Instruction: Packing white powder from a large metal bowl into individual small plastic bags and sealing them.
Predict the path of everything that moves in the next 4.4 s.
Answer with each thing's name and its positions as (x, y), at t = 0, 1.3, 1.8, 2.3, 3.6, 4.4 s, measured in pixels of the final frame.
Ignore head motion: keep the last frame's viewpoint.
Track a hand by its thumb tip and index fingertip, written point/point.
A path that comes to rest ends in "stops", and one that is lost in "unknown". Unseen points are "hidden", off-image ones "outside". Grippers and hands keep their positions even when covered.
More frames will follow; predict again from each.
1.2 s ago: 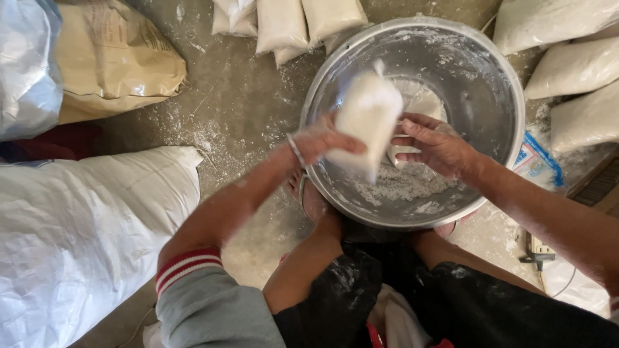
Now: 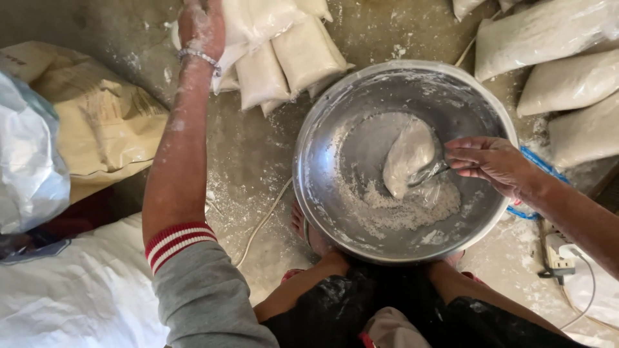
sealed small bag of white powder: (211, 41) (224, 40) stops
open clear plastic bag of white powder: hidden hidden hidden (512, 91) (415, 145) (418, 139)
left hand: outside/(212, 13) (310, 60)/(301, 36) (344, 102)/(349, 99) (379, 113)/(388, 109) (421, 142)/(408, 133) (408, 146)/(395, 147)

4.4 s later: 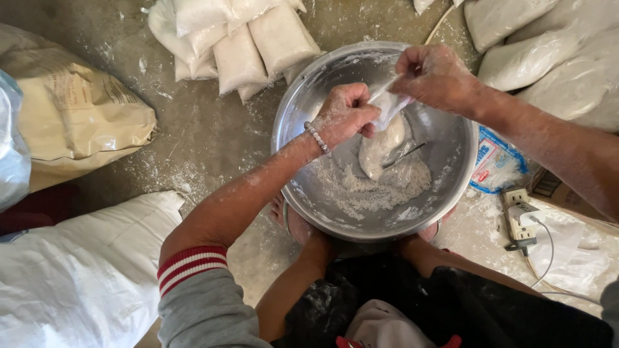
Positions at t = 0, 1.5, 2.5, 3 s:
open clear plastic bag of white powder: (386, 104) (379, 94) (370, 91) (372, 88)
left hand: (377, 112)/(365, 112) (370, 79)/(364, 81) (387, 120)/(372, 68) (387, 91)/(381, 60)
right hand: (398, 88)/(403, 84) (420, 75)/(410, 76) (402, 54)/(397, 59) (409, 60)/(403, 62)

